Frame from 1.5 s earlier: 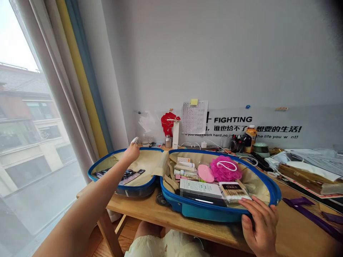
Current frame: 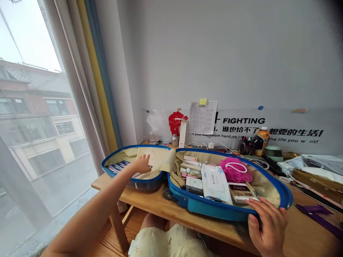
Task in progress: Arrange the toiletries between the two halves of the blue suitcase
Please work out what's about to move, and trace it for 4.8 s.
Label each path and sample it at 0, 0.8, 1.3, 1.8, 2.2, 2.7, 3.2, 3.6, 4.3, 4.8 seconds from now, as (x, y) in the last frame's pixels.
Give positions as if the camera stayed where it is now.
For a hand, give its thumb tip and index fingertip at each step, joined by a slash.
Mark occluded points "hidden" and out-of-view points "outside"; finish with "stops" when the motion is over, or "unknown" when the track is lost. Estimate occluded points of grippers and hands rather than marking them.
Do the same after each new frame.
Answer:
blue suitcase: (179, 176) (179, 176) (179, 176) (179, 176) (179, 176) (179, 176) (179, 176) (182, 177) (204, 180) (213, 181)
toothbrush multipack: (122, 168) (135, 159) (129, 142) (186, 151) (194, 168) (195, 173) (195, 173) (195, 173) (216, 171) (222, 169)
left hand: (151, 170)/(152, 158) (136, 163)/(135, 164) (128, 146)/(130, 148) (176, 162)/(180, 156) (188, 179)/(195, 177) (181, 180)/(185, 173) (139, 183)/(140, 181) (148, 187)/(148, 186) (182, 198)/(182, 198) (198, 202)/(198, 201)
right hand: (251, 214)/(244, 202) (251, 214)/(244, 203) (251, 213)/(244, 202) (251, 214)/(244, 202) (251, 214)/(244, 202) (252, 214)/(244, 203) (249, 211)/(247, 207) (267, 208)/(262, 206) (224, 176)/(228, 178) (232, 177)/(235, 178)

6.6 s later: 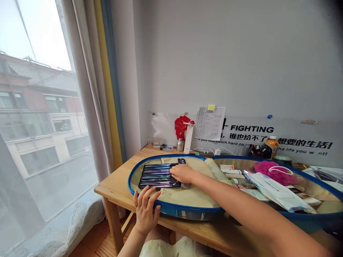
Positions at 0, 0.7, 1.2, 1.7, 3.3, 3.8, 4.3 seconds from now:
white wipes packet: (278, 191) (278, 191) hidden hidden (158, 187) stops
round pink sponge: hidden hidden hidden (255, 180) (261, 184) (258, 181) hidden
right hand: (172, 177)/(173, 175) (194, 159)/(195, 156) unknown

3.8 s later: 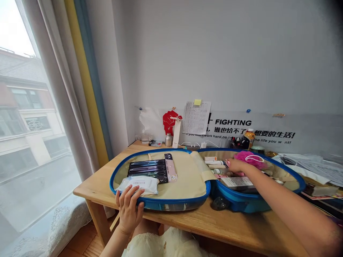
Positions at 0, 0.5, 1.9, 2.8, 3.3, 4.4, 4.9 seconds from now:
round pink sponge: (236, 169) hidden (132, 167) stops
magenta bath pouf: (250, 160) (250, 160) (250, 160) (243, 160) (177, 137) (123, 157) (123, 157)
left hand: (140, 200)/(143, 191) (140, 201)/(143, 190) (140, 201)/(143, 190) (139, 195)/(141, 185) stops

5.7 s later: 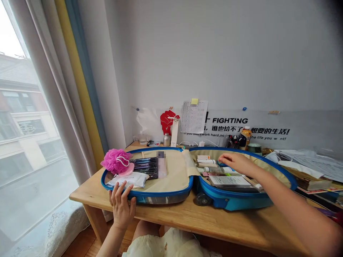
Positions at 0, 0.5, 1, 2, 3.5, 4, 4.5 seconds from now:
small blue bottle: (222, 164) (222, 164) (223, 162) (203, 140) (157, 180) stops
small white and orange box: (204, 158) (204, 158) (204, 158) (204, 158) (204, 158) (201, 156) (197, 143)
right hand: (218, 160)/(219, 164) (209, 157)/(211, 157) (216, 157)/(216, 156) (204, 135)/(204, 136) (213, 160)/(214, 159) (201, 155)/(201, 154) (199, 146)/(200, 146)

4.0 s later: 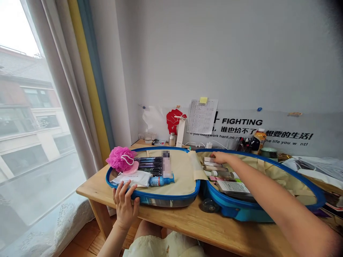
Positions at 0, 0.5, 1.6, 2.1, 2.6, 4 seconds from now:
small white and orange box: (210, 159) (206, 145) (167, 174) stops
right hand: (208, 158)/(208, 156) (207, 148)/(207, 148) (192, 150)/(194, 150) (205, 168)/(205, 164) (204, 169)/(205, 164) (203, 163)/(203, 158)

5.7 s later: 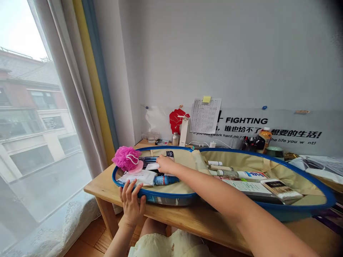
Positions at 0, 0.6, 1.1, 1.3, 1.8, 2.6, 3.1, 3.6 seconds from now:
slim beige tube: (221, 168) (221, 168) (217, 167) (217, 165) (171, 155) (153, 164) stops
right hand: (155, 169)/(156, 164) (209, 159)/(210, 158) (215, 166)/(216, 165) (217, 166)/(217, 165) (172, 158)/(174, 157) (163, 153)/(164, 151) (209, 160)/(210, 159) (212, 159)/(214, 159)

